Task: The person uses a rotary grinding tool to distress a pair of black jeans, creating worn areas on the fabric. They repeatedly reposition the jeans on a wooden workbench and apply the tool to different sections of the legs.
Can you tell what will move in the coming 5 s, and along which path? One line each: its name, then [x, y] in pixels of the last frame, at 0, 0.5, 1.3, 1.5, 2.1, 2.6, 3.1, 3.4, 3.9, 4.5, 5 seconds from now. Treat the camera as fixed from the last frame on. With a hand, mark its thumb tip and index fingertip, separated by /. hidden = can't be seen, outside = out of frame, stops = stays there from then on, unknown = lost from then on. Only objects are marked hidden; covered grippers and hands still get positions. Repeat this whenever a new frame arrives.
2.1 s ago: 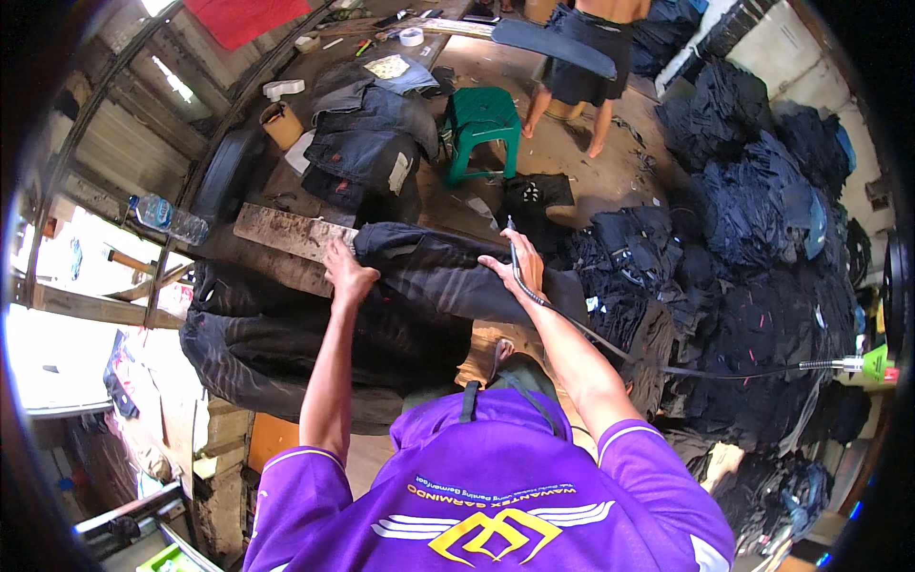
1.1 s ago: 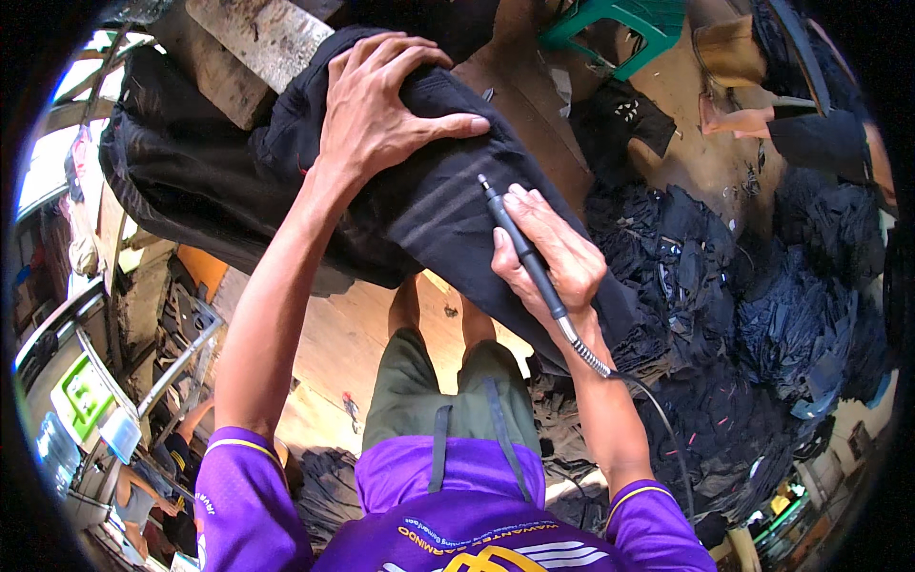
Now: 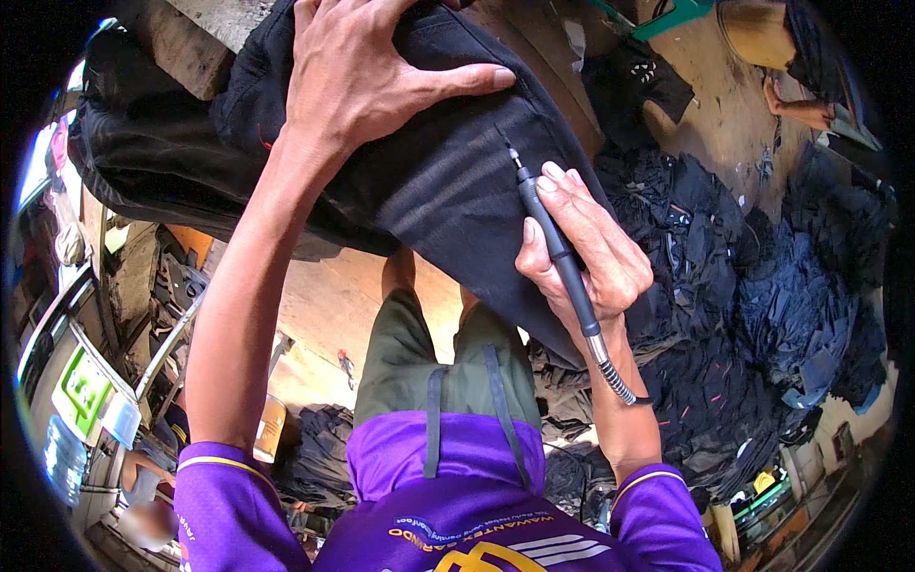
rotary grinding tool with flexible shaft: [560, 253] [566, 263] [558, 270] [561, 279] [612, 327] [631, 266] [557, 338] [544, 344] [554, 342] [551, 346] [565, 337]
black jeans: [443, 164] [444, 163] [446, 170] [451, 170] [477, 183] [460, 156] [464, 166] [465, 155] [474, 162] [470, 176] [474, 180]
left hand: [501, 83]/[447, 10] [498, 82]/[444, 9] [503, 86]/[449, 12] [500, 85]/[447, 14] [509, 61]/outside outside outside stops
right hand: [537, 214]/[544, 179] [546, 229]/[556, 196] [531, 237]/[539, 204] [536, 245]/[544, 213] [589, 300]/[605, 271] [595, 233]/[610, 197] [529, 314]/[536, 296] [530, 313]/[535, 298] [529, 317]/[535, 300] [540, 307]/[545, 290] [541, 308]/[548, 291]

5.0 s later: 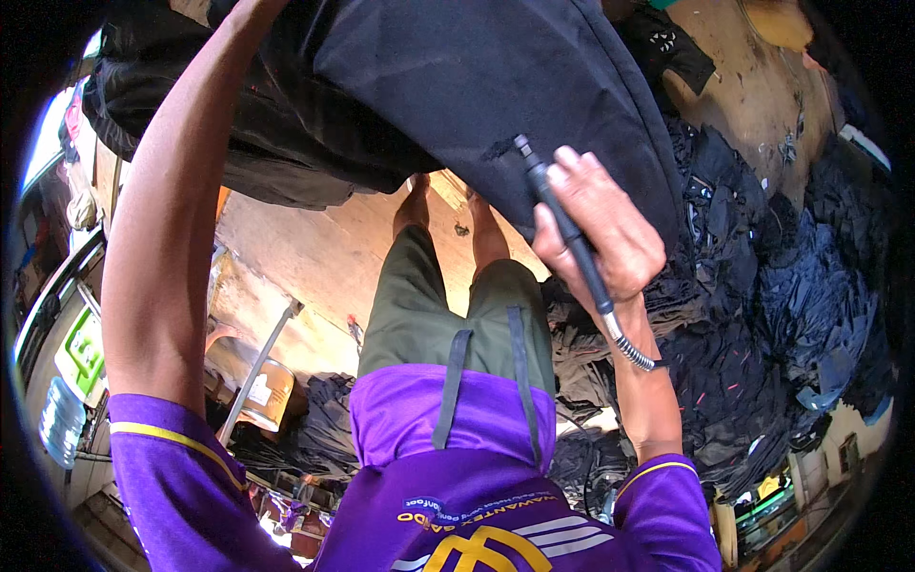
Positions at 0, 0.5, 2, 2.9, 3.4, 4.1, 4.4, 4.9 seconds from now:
rotary grinding tool with flexible shaft: [570, 236] [577, 235] [556, 262] [563, 264] [574, 270] [551, 245] [551, 246] [559, 246]
right hand: [541, 204]/[545, 173] [544, 207]/[550, 179] [541, 224]/[548, 194] [545, 230]/[556, 200] [556, 234]/[567, 207] [525, 206]/[533, 179] [524, 208]/[534, 180] [538, 207]/[548, 176]

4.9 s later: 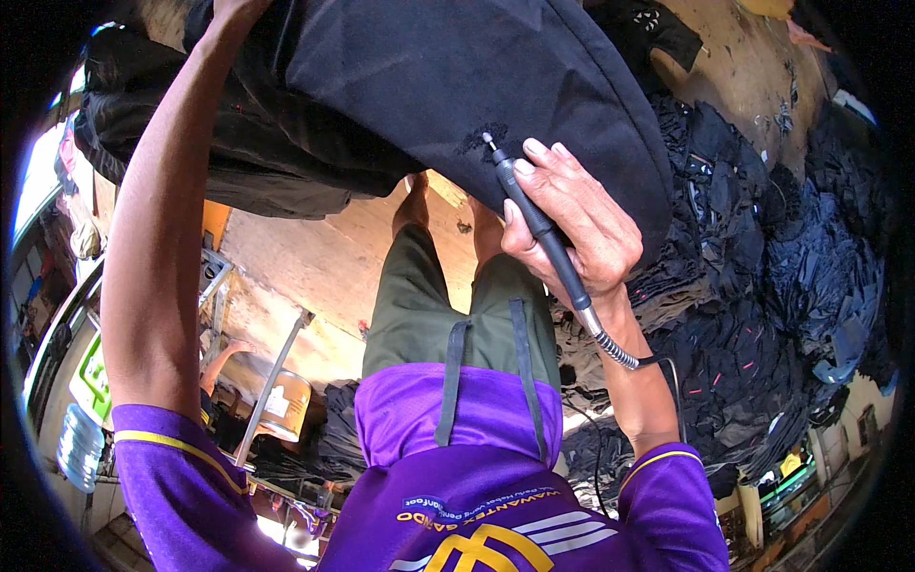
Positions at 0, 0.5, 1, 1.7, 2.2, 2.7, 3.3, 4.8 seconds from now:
rotary grinding tool with flexible shaft: [545, 233] [548, 235] [548, 245] [556, 245] [558, 251] [564, 261] [702, 300] [722, 314]
black jeans: [457, 89] [458, 89] [459, 91] [459, 90] [461, 92] [462, 96] [438, 67] [560, 125]
right hand: [520, 195]/[526, 163] [522, 196]/[531, 166] [517, 212]/[526, 187] [525, 215]/[535, 189] [537, 213]/[547, 185] [538, 225]/[548, 195] [717, 274]/[717, 230] [715, 294]/[745, 288]

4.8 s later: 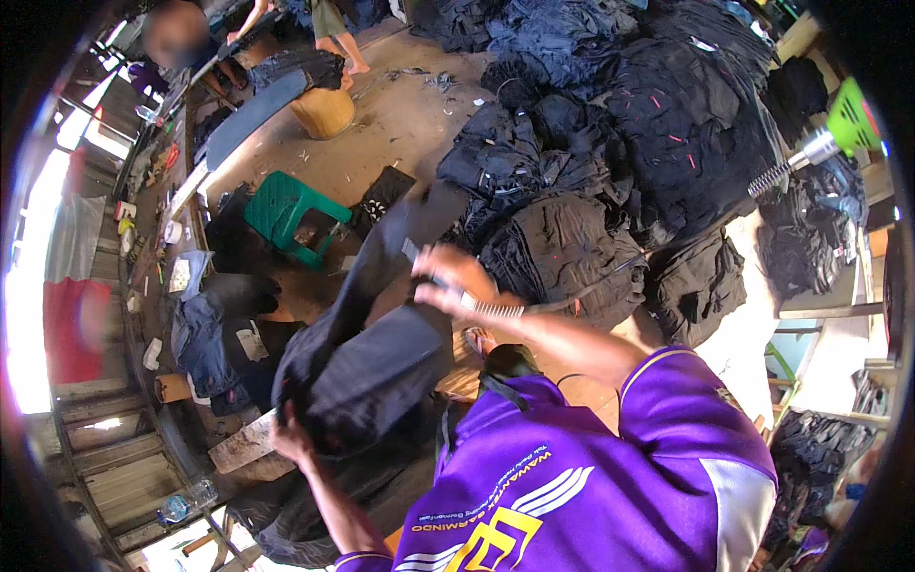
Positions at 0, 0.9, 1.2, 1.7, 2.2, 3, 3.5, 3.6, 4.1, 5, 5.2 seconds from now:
rotary grinding tool with flexible shaft: [440, 282] [383, 384] [361, 403] [364, 390] [362, 388] [364, 389] [359, 384] stops
black jeans: [365, 357] [339, 398] [343, 387] [346, 397] [347, 399] [356, 402] [351, 401] [349, 399] [353, 398] stops
left hand: [290, 401]/[286, 408] [289, 435]/[280, 429] [278, 402]/[258, 422] [271, 407]/[267, 417] stops
right hand: [422, 296]/[420, 275] [376, 407]/[358, 382] [352, 414]/[343, 407] [362, 394]/[345, 396] [359, 392]/[343, 393] [361, 394]/[346, 396] [357, 389]/[340, 389] [357, 390]/[343, 391] [357, 388]/[341, 389] [354, 385]/[340, 384] [354, 381]/[339, 380]

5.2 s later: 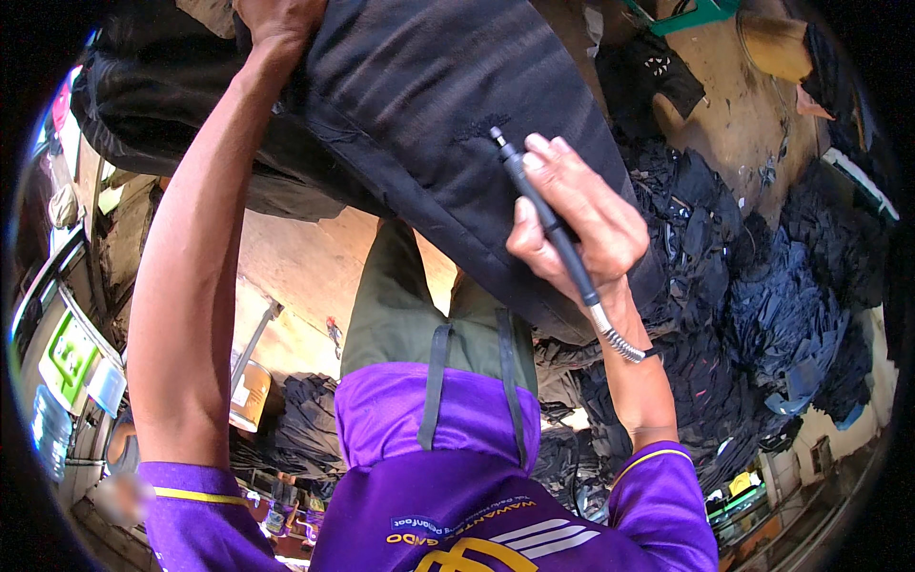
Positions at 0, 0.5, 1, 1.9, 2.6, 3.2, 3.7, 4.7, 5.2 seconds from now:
rotary grinding tool with flexible shaft: [553, 227] [570, 237] [579, 253] [543, 223] [547, 229] [559, 236] [571, 256] [562, 264] [574, 245]
black jeans: [460, 136] [457, 141] [450, 119] [460, 129] [456, 137] stops
right hand: [540, 188]/[542, 150] [545, 205]/[545, 165] [559, 222]/[564, 187] [519, 192]/[520, 156] [527, 196]/[528, 157] [543, 203]/[542, 166] [549, 225]/[559, 187] [543, 235]/[549, 203] [551, 212]/[562, 178]

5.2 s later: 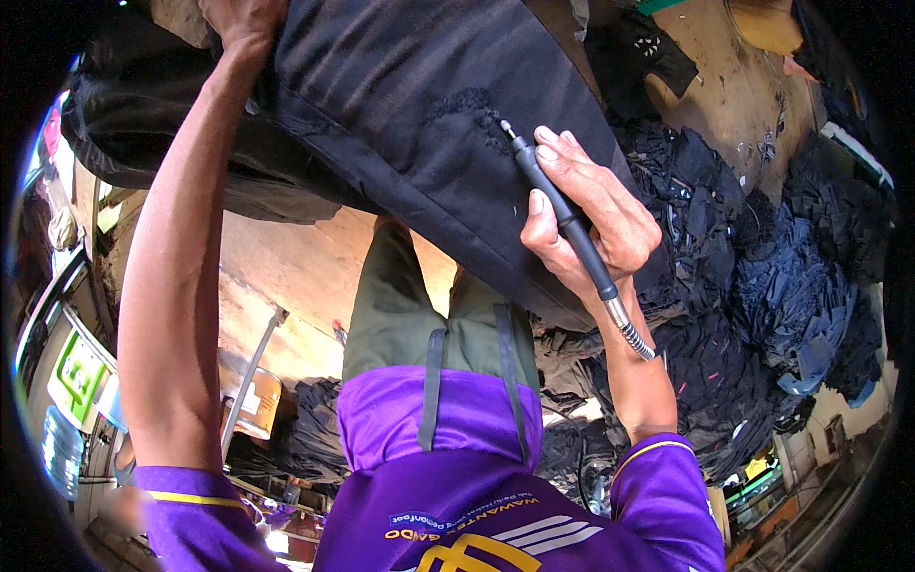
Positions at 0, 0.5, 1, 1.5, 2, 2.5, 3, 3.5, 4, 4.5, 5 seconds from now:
rotary grinding tool with flexible shaft: [565, 220] [636, 290] [626, 244] [610, 231] [615, 246] [623, 236] [625, 253] [637, 273] [647, 285] [695, 450] [552, 400]
black jeans: [443, 122] [490, 129] [471, 120] [459, 117] [453, 119] [448, 122] [440, 127] [441, 126] [482, 124] [641, 397] [622, 417]
black jeans: [143, 114] [143, 114] [143, 114] [143, 114] [143, 114] [143, 114] [143, 114] [143, 114] [143, 114] [143, 114] [254, 258]
right hand: [538, 187]/[545, 150] [616, 260]/[631, 229] [603, 211]/[625, 178] [586, 200]/[598, 164] [592, 218]/[605, 184] [598, 205]/[613, 169] [603, 223]/[621, 189] [616, 239]/[636, 212] [671, 259]/[677, 243] [725, 440]/[731, 430] [570, 392]/[563, 366]

